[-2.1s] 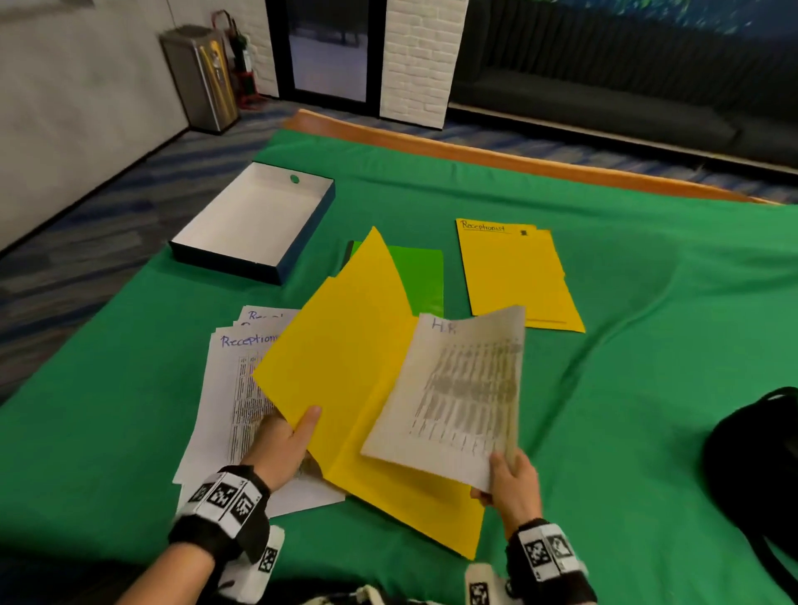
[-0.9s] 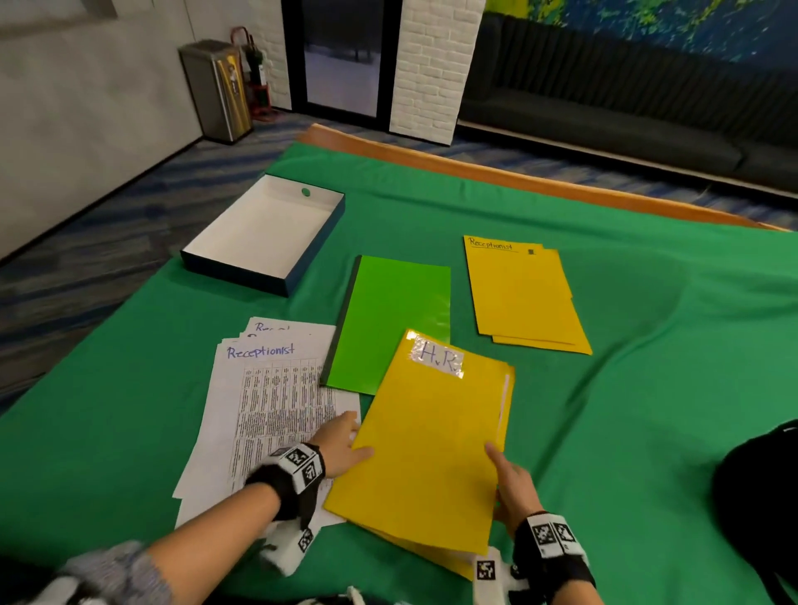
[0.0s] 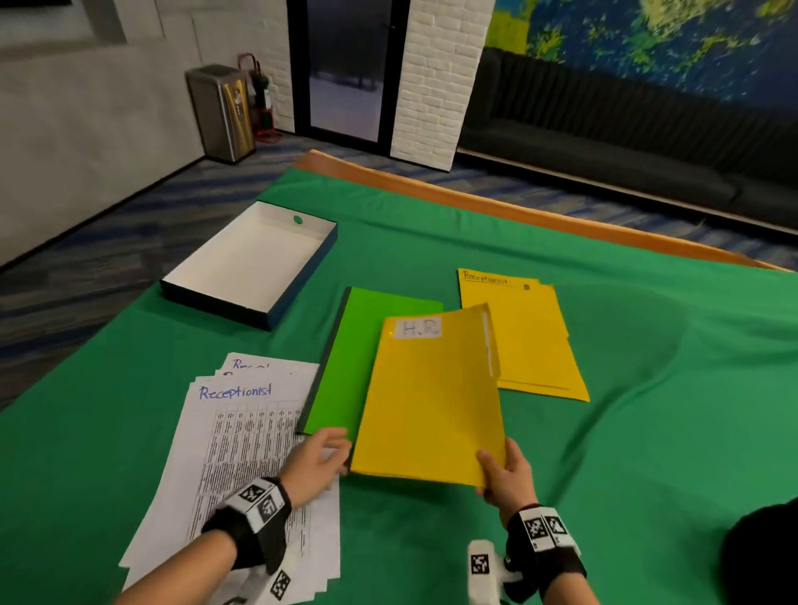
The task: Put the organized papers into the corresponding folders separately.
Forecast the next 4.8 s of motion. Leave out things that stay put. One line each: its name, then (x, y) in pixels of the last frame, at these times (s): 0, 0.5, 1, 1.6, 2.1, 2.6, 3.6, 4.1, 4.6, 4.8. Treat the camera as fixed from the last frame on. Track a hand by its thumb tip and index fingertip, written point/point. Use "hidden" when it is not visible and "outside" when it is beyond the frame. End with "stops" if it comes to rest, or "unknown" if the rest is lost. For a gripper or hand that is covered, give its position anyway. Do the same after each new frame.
yellow folder labeled H.R.: (433, 397) (450, 380) (437, 373) (441, 335) stops
green folder: (349, 362) (362, 363) (351, 333) (367, 285) (387, 342) (380, 332) stops
yellow folder labeled Receptionist: (529, 334) (529, 334) (529, 334) (529, 334) (518, 326) (399, 371) (391, 517) (365, 491) stops
papers headed Receptionist: (239, 462) (239, 462) (239, 462) (239, 462) (239, 462) (239, 462) (256, 480) (257, 475) (230, 487) (229, 493)
left hand: (344, 448)/(344, 428) (325, 432)/(303, 406) (312, 369)/(299, 354) (321, 329)/(301, 309) (343, 379)/(318, 364) (379, 364)/(379, 393) (227, 504)/(173, 457) (187, 469)/(190, 459) (154, 498)/(139, 487) (161, 503)/(145, 492)
right hand: (481, 451)/(494, 434) (485, 431)/(491, 431) (474, 422)/(481, 418) (475, 367)/(492, 366) (489, 361)/(492, 363) (387, 434)/(389, 443) (443, 511)/(470, 482) (376, 515)/(394, 493) (271, 474)/(320, 447) (266, 482)/(327, 450)

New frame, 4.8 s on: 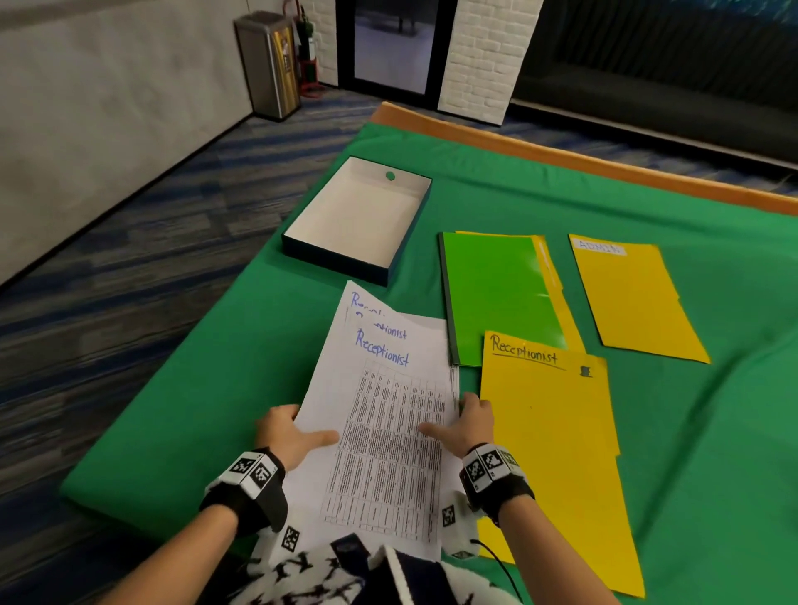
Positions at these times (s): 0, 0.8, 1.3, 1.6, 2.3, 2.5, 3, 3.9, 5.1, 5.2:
papers headed Receptionist: (380, 433) (411, 448) (397, 441) (402, 440) (399, 448) (403, 444) (400, 446) (395, 444) stops
papers headed ADMIN: (393, 318) (393, 318) (393, 318) (393, 318) (393, 318) (393, 318) (393, 318) (393, 318) (365, 332) (365, 326)
left hand: (338, 437)/(322, 427) (300, 411)/(305, 407) (315, 421)/(297, 407) (334, 434)/(323, 412) (310, 422)/(293, 382) (302, 417)/(300, 380) (372, 377)/(354, 326) (340, 363)/(324, 318) (325, 330)/(332, 328) (320, 330)/(326, 309)
right hand: (418, 424)/(463, 399) (493, 442)/(495, 434) (465, 441)/(471, 432) (448, 389)/(480, 341) (402, 400)/(407, 347) (400, 398)/(400, 347) (417, 376)/(414, 349) (425, 390)/(424, 386) (389, 375)/(385, 366) (391, 377)/(388, 369)

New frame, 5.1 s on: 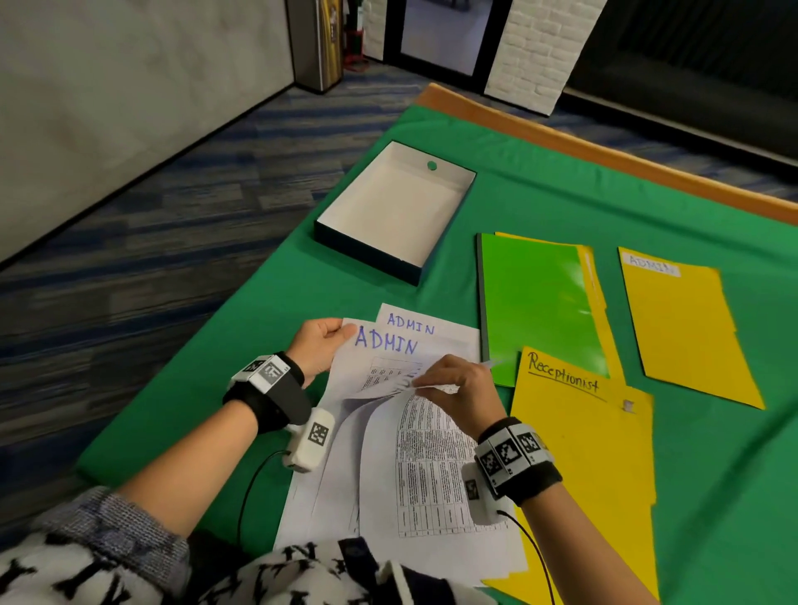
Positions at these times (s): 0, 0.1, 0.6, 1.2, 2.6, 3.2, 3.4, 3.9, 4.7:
yellow folder labeled Receptionist: (589, 464) (589, 464) (589, 464) (589, 464) (589, 464) (589, 464) (589, 464) (567, 491) (576, 449)
papers headed Receptionist: (411, 468) (412, 469) (409, 470) (417, 470) (434, 376) (454, 341) (499, 386) (707, 479) (760, 490)
papers headed ADMIN: (399, 349) (356, 399) stops
left hand: (352, 331)/(359, 329) (346, 330)/(355, 309) (385, 399)/(399, 385) (378, 375)/(337, 388) (393, 348)/(389, 328) (404, 292)/(398, 277) (428, 337)/(427, 315) (548, 586)/(547, 520) (555, 543)/(548, 532)
right hand: (415, 389)/(412, 380) (417, 392)/(415, 383) (433, 389)/(433, 373) (431, 384)/(429, 362) (466, 388)/(483, 369) (505, 408)/(498, 405) (549, 447)/(547, 446) (734, 544)/(737, 543) (776, 552)/(763, 549)

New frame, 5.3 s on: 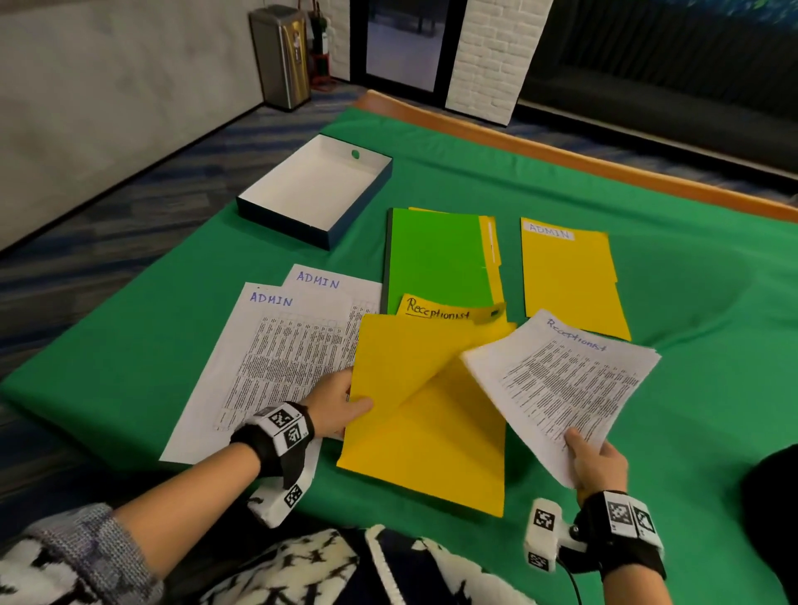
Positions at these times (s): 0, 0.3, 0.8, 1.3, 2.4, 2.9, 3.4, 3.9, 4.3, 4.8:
green folder: (436, 259) (436, 259) (436, 259) (436, 259) (443, 256) (439, 196) (481, 159) (456, 253) (437, 244) (437, 244)
yellow folder labeled Receptionist: (430, 402) (413, 374) (456, 398) (459, 390) (515, 357) (484, 338) (389, 271) stops
papers headed Receptionist: (564, 384) (525, 385) hidden hidden hidden hidden hidden hidden hidden hidden
yellow folder labeled ADMIN: (571, 277) (571, 277) (571, 277) (571, 277) (571, 277) (571, 277) (571, 277) (568, 275) (574, 280) (583, 260)
left hand: (374, 400)/(374, 398) (369, 390)/(351, 396) (396, 459)/(394, 397) (422, 390)/(423, 368) (429, 313)/(386, 292) (415, 233)/(394, 212) (429, 215)/(407, 193) (413, 311)/(391, 282) (417, 323)/(417, 304) (404, 321)/(403, 312)
right hand: (569, 434)/(576, 436) (551, 441)/(556, 439) (505, 422)/(496, 432) (500, 420)/(521, 419) (554, 409)/(559, 409) (526, 378)/(529, 379) (501, 312)/(499, 321) (569, 317)/(606, 329) (579, 322)/(619, 338) (627, 324)/(638, 325)

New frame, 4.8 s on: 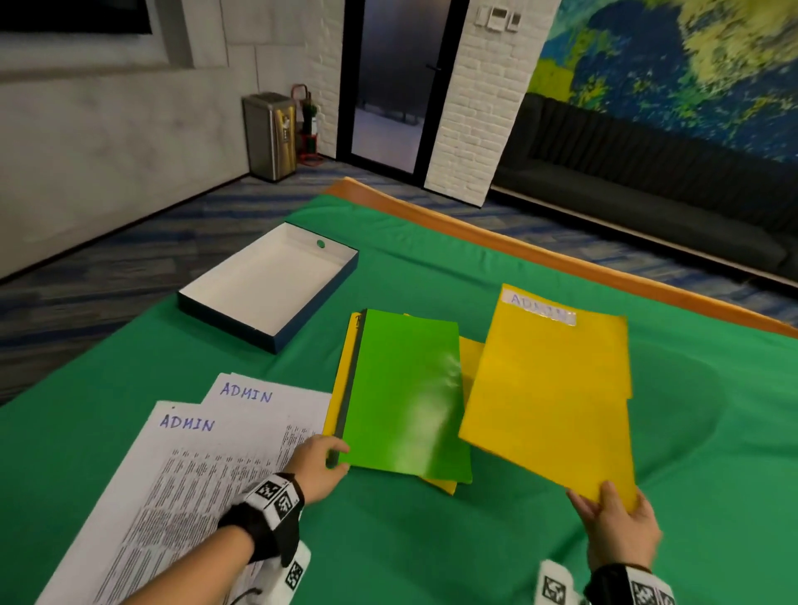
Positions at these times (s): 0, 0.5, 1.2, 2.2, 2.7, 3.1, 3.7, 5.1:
papers headed ADMIN: (193, 486) (193, 486) (220, 510) (236, 498) (282, 453) (285, 444) (281, 448) outside
yellow folder labeled ADMIN: (552, 393) (427, 500) (411, 508) (411, 508) (411, 508) (411, 508) (411, 508) (418, 481)
left hand: (347, 461)/(349, 446) (268, 551)/(275, 531) (164, 558)/(93, 504) (158, 505)/(121, 467) (166, 446)/(164, 437) (166, 450)/(158, 425) (177, 427)/(152, 415) (344, 553)/(384, 540)
right hand: (606, 483)/(619, 480) outside/(501, 597) (268, 546)/(305, 519) (237, 533)/(237, 513) (286, 485)/(300, 469) (284, 473)/(288, 467) (264, 465)/(279, 436) outside

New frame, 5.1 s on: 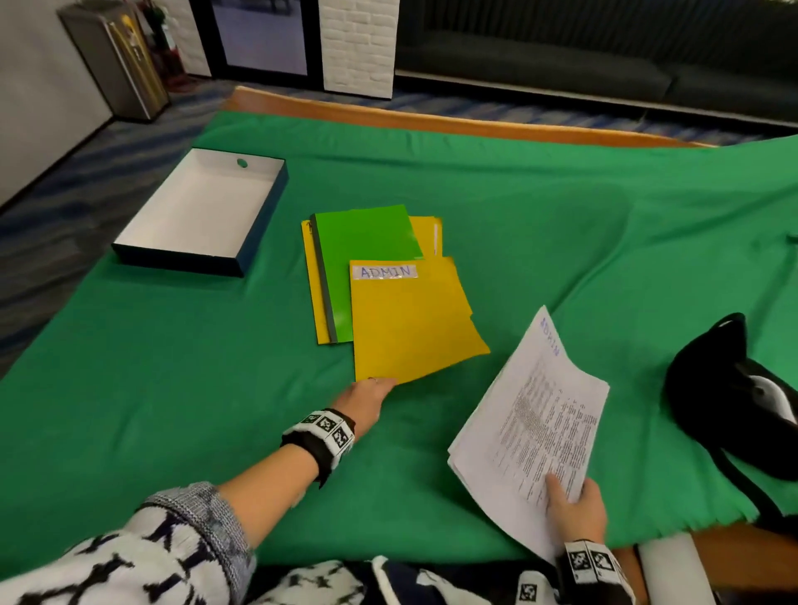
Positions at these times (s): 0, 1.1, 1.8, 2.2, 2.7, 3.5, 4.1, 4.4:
papers headed ADMIN: (536, 430) (514, 336) (439, 316) (378, 381) hidden hidden hidden hidden
yellow folder labeled ADMIN: (409, 318) (370, 390) (310, 386) (315, 379) (380, 392) (436, 348) stops
left hand: (367, 395)/(395, 378) (282, 432)/(265, 455) (262, 433)/(265, 449) (296, 455)/(279, 446) (316, 435)/(300, 405) (340, 316)/(308, 311) (365, 308)/(311, 302) (364, 289)/(318, 285)
right hand: (549, 476)/(561, 479) (549, 382)/(547, 358) (484, 349)/(489, 355) (419, 410)/(420, 393) (450, 369)/(443, 384) (488, 369)/(498, 354) (479, 366)/(494, 363) (480, 367)/(493, 365)

